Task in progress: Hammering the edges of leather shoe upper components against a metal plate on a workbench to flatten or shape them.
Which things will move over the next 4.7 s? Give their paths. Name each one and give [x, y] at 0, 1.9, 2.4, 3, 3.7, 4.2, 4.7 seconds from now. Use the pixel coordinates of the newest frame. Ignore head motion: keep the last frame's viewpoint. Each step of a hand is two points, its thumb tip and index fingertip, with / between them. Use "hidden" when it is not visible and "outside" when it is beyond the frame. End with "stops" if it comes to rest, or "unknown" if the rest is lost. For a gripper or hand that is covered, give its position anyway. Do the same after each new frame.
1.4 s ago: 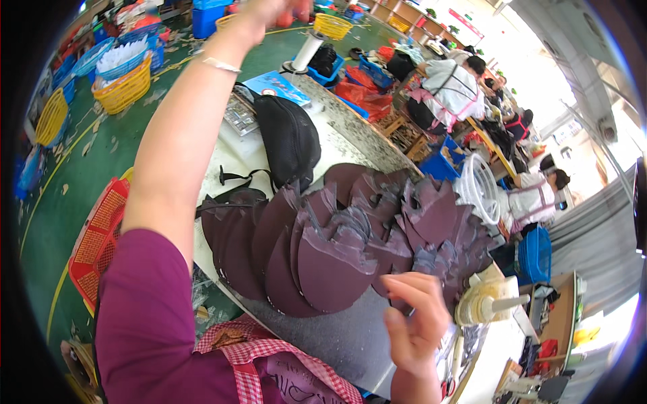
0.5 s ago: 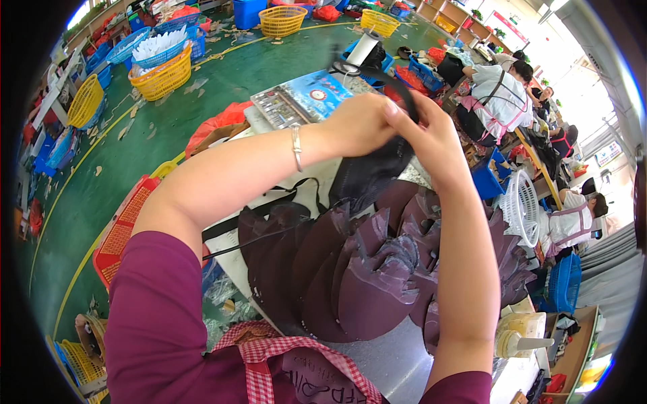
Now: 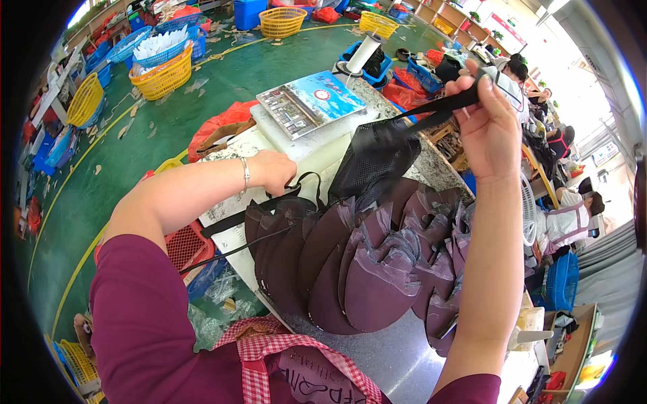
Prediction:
left hand: [276, 185]/[281, 180] [178, 368]/[183, 370] [171, 365]/[175, 368] [165, 349]/[169, 355] [179, 307]/[181, 314] [181, 282]/[182, 290] [254, 333]/[258, 330]
right hand: [482, 76]/[464, 64] outside outside outside outside outside [327, 386]/[343, 376]

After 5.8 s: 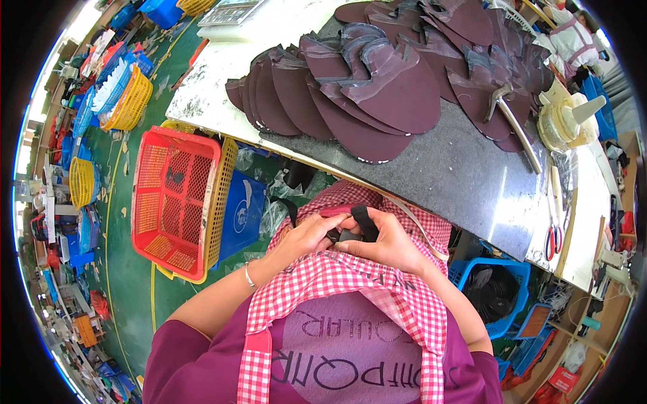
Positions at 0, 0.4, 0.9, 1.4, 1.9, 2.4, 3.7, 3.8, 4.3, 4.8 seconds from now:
metal hammer: [510, 116] [510, 116] [510, 116] [510, 116] [510, 116] [510, 116] [496, 121] [494, 128] [473, 118] [498, 118]
stack of maroon leather uppers: [339, 93] [339, 93] [339, 93] [339, 93] [339, 93] [333, 111] [275, 28] stops
maroon leather shoe upper: [465, 20] [465, 20] [465, 20] [465, 20] [465, 20] [465, 20] [465, 20] [465, 20] [464, 25] [503, 136]
left hand: [326, 242]/[343, 214] [338, 240]/[342, 200] [352, 236]/[356, 219] [358, 237]/[353, 192] [360, 223]/[361, 207] [250, 114]/[225, 108] [299, 5]/outside outside [450, 13]/outside [497, 75]/[506, 69]
right hand: [339, 246]/[341, 224] [342, 249]/[343, 225] [347, 250]/[350, 221] [346, 251]/[346, 229] [360, 243]/[355, 217] [428, 182]/[430, 140] [488, 118]/[503, 105] [493, 136]/[506, 123] [470, 123]/[481, 112] [541, 128]/[531, 130]

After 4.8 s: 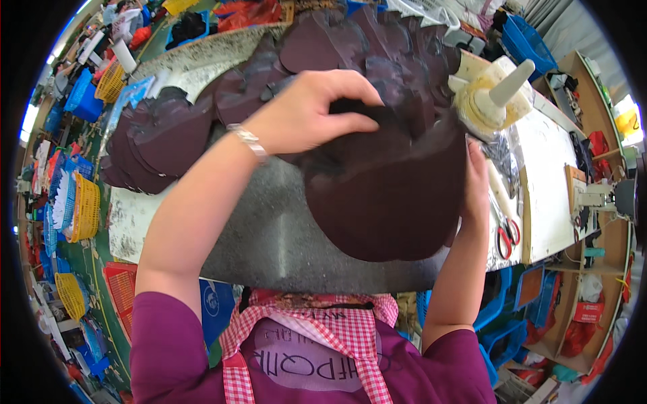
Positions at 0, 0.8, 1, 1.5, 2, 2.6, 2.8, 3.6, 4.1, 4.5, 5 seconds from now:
metal hammer: [401, 139] [447, 125] [454, 134] [410, 197] [444, 171] [354, 235] [356, 236] [340, 221] [324, 215] [319, 213] [306, 221]
maroon leather shoe upper: [389, 192] [380, 243] [371, 244] [340, 237] [315, 272] [305, 273] [301, 270] [300, 269] [295, 270] [297, 266] [295, 273]
left hand: [361, 123]/[372, 108] [367, 212]/[369, 216] [340, 220]/[344, 226] [322, 269]/[324, 278] [316, 223]/[324, 216] [314, 223]/[312, 219] [310, 226]/[311, 221] [301, 234]/[301, 227] [293, 239]/[293, 230] [290, 243]/[289, 235] [280, 250]/[281, 240]
right hand: [454, 136]/[444, 140] [421, 141]/[435, 124] [435, 143]/[450, 127] [390, 199]/[401, 183] [443, 169]/[436, 162] [341, 243]/[352, 233] [340, 243]/[353, 236] [331, 229]/[340, 225] [322, 225]/[328, 219] [313, 230]/[321, 219] [304, 229]/[312, 219]

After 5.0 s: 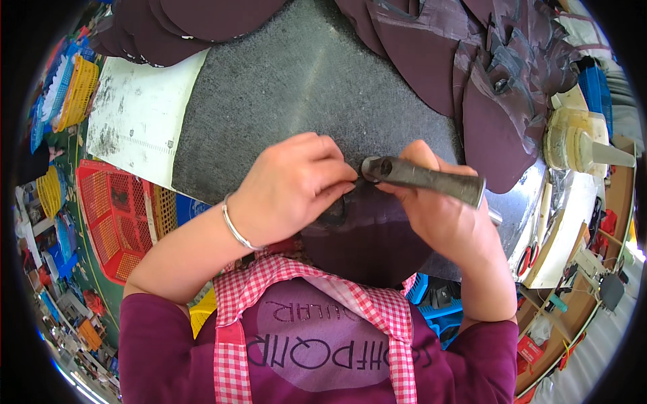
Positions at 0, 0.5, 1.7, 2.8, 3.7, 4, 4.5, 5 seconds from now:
metal hammer: [425, 178] [461, 168] [436, 190] [416, 198] [545, 139] [543, 163] [455, 211] [461, 195]
maroon leather shoe upper: [364, 232] [360, 228] [341, 229] [333, 214] [223, 60] stops
maroon leather shoe upper: [499, 133] [499, 133] [499, 133] [499, 133] [510, 208] [379, 225] [365, 223] [368, 225]
left hand: [339, 187]/[348, 177] [347, 157]/[353, 151] [351, 179]/[364, 168] [312, 169]/[285, 142] [537, 186]/[543, 186] [403, 169]/[414, 167] [394, 163]/[399, 157] [386, 171]/[395, 165]
right hand: [390, 176]/[412, 169] [421, 177]/[432, 168] [397, 190]/[418, 188] [397, 193]/[415, 189] [529, 129]/[531, 135] [518, 153]/[523, 153] [424, 203]/[444, 204] [429, 190]/[449, 191]

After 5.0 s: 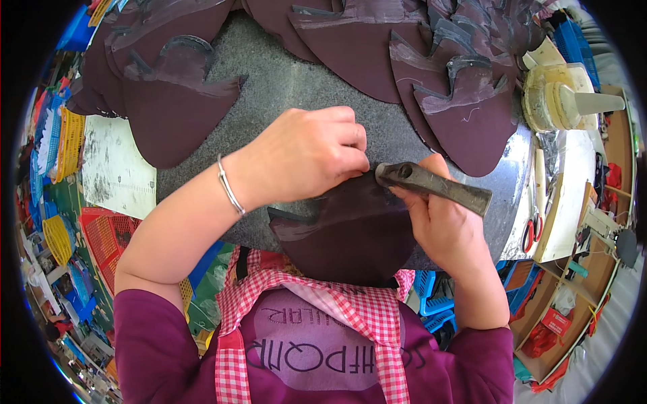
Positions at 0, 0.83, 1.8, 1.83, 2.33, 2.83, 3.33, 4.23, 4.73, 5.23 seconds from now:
metal hammer: [433, 185] [409, 174] [432, 186] [432, 183] [424, 171] [416, 165] [410, 162] [511, 143] [507, 79] [447, 164]
maroon leather shoe upper: [349, 230] [349, 234] [332, 230] [332, 229] [331, 229] [335, 232] [337, 232] [186, 64] stops
maroon leather shoe upper: [468, 119] [468, 119] [468, 119] [468, 119] [468, 119] [468, 119] [468, 119] [468, 119] [474, 166] [356, 222]
left hand: [351, 174]/[358, 167] [329, 188]/[333, 177] [347, 169]/[350, 160] [345, 173]/[348, 164] [336, 176]/[343, 168] [334, 181]/[342, 165] [325, 190]/[337, 175] outside [486, 149]/[496, 149] [348, 150]/[348, 146]
right hand: [397, 185]/[418, 182] [375, 176]/[391, 169] [395, 189]/[411, 181] [396, 188]/[412, 181] [386, 177]/[402, 169] [377, 176]/[393, 165] [374, 174]/[393, 162] [483, 134]/[494, 134] [491, 84]/[505, 86] [410, 172]/[423, 164]

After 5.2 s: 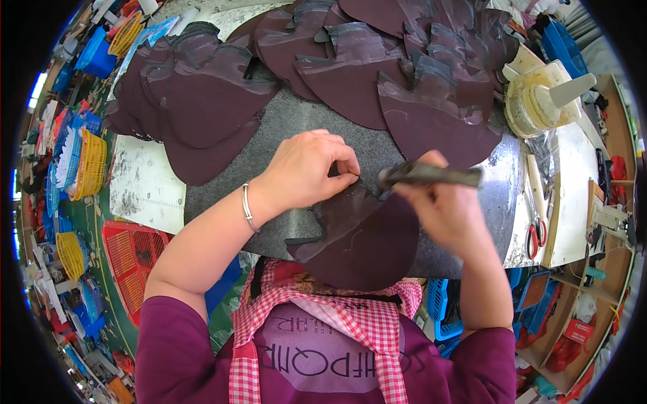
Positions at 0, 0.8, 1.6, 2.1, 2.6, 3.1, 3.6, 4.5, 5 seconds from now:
metal hammer: [431, 177] [408, 186] [388, 186] [381, 180] [414, 198] [407, 187] [397, 188] [388, 181] [374, 180]
maroon leather shoe upper: [359, 237] [356, 240] [353, 245] [352, 246] [340, 248] stops
left hand: [349, 175]/[349, 172] [335, 184]/[341, 178] [328, 203]/[331, 193] [322, 207]/[323, 195] [349, 188]/[354, 184] [341, 196]/[343, 189] [333, 197]/[339, 187] [330, 205]/[336, 191] [330, 208]/[318, 183]
right hand: [399, 187]/[411, 180] [381, 192]/[392, 185] [361, 192]/[377, 182] [354, 192]/[364, 182] [389, 205]/[400, 198] [378, 198]/[394, 189] [367, 197]/[381, 185] [361, 190]/[373, 178] [350, 195]/[366, 183]

